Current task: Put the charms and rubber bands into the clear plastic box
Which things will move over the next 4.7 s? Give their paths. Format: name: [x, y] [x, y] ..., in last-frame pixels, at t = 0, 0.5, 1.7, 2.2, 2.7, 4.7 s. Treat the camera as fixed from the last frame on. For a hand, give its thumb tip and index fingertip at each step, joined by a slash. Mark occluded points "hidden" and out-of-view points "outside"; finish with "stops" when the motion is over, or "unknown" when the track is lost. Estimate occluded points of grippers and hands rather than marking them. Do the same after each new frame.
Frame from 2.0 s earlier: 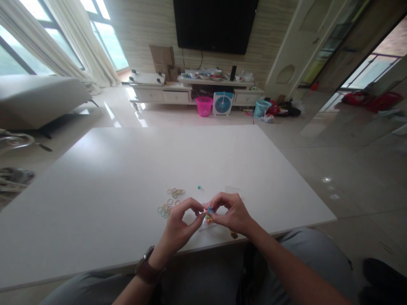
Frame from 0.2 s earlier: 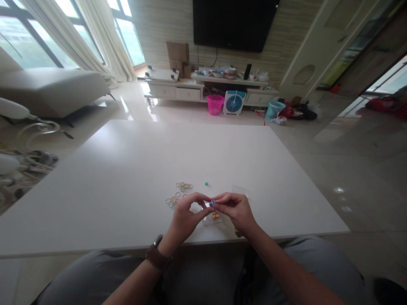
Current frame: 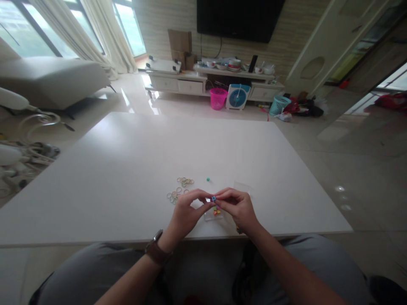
left hand: [214, 203]/[213, 200] [212, 204]/[212, 206] [210, 221]/[218, 196] [210, 221]/[219, 196] [210, 220]/[219, 196] [202, 209]/[205, 205]
right hand: [215, 203]/[216, 201] [213, 204]/[213, 201] [217, 215]/[218, 218] [216, 214]/[217, 219] [218, 213]/[216, 217] [220, 188]/[209, 183]

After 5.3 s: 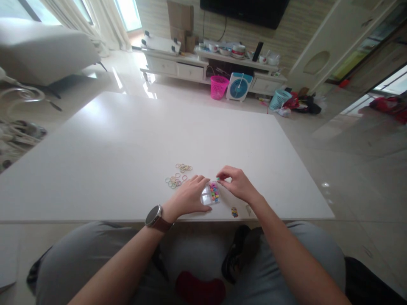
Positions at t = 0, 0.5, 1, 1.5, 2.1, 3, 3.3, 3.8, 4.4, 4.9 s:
small green charm: [218, 179] hidden hidden hidden hidden [216, 190] [216, 190] [216, 190] hidden hidden
left hand: [210, 208]/[212, 185] [209, 205]/[212, 187] [208, 204]/[211, 188] [209, 204]/[212, 188] [210, 206]/[212, 187] [205, 205]/[214, 179] [207, 204]/[209, 185] [173, 177]/[176, 175] [178, 185]/[177, 189] [175, 180]/[180, 181]
right hand: [219, 181]/[217, 181] [216, 196]/[213, 198] [217, 197]/[215, 198] [213, 198]/[213, 199] [215, 197]/[214, 200] [228, 190]/[227, 192] [228, 189]/[228, 192] stops

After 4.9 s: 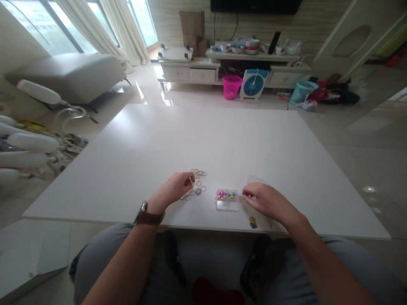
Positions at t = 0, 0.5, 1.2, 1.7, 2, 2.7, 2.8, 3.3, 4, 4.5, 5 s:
left hand: [190, 186]/[194, 186] [197, 190]/[199, 188] [198, 190]/[199, 193] [187, 189]/[187, 193] [183, 184]/[186, 186] [189, 190]/[190, 192] [190, 188]/[190, 190] [196, 186]/[197, 185] [222, 201]/[224, 204] [223, 203]/[223, 205] [223, 204]/[226, 203]

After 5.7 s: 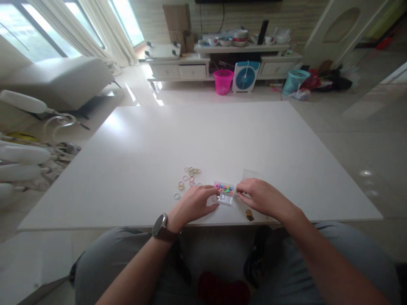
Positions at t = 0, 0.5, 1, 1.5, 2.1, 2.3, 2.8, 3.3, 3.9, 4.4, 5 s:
left hand: [215, 201]/[219, 196] [193, 186]/[194, 187] [190, 186]/[194, 187] [198, 184]/[203, 181] [193, 189]/[201, 180] [193, 189]/[201, 181] [198, 193]/[206, 186] [204, 193]/[210, 182] [215, 196]/[218, 193] [217, 204]/[218, 200] [179, 185]/[181, 181]

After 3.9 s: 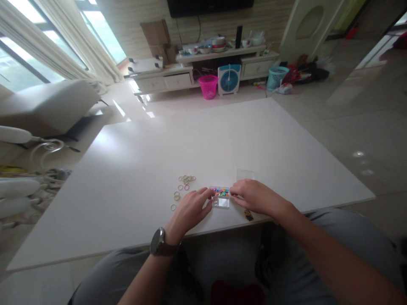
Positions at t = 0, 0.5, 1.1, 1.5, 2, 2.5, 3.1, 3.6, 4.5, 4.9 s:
bunch of colored rubber bands: [179, 194] [179, 194] [179, 194] [176, 200] [176, 201] [179, 201] [183, 201] [188, 202] [184, 192] [183, 189]
left hand: [211, 201]/[214, 198] [215, 209]/[215, 205] [175, 195]/[177, 191] [177, 198]/[176, 200] [178, 194]/[179, 198] [181, 195]/[182, 199] [184, 199]/[185, 202] [189, 200]/[190, 203] [184, 186]/[187, 186] [185, 187]/[183, 187]
right hand: [232, 197]/[236, 200] [234, 198]/[235, 200] [233, 196]/[237, 200] [234, 196]/[238, 201] [235, 196]/[239, 200] [235, 196]/[239, 200] [235, 196]/[240, 200] [235, 196]/[240, 200] [229, 202]/[226, 200] [228, 206]/[230, 210]

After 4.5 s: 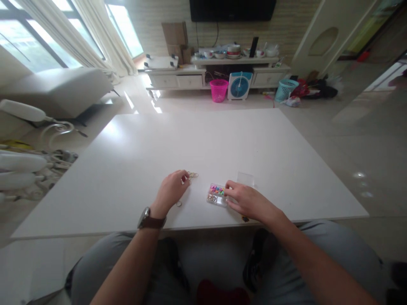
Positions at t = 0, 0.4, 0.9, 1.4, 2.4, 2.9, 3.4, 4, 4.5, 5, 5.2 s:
bunch of colored rubber bands: [187, 187] [186, 184] [185, 185] [183, 187] [185, 189] [186, 194] [186, 198] [187, 194] [185, 202] stops
left hand: [187, 181]/[189, 181] [187, 182]/[185, 182] [184, 185]/[184, 186] [184, 186]/[181, 188] [182, 190]/[184, 193] [185, 193]/[185, 197] [171, 201]/[174, 202] [186, 194]/[187, 195] [183, 200]/[183, 202] [179, 204]/[180, 205] [180, 203]/[180, 205]
right hand: [228, 201]/[226, 199] [226, 205]/[228, 209] stops

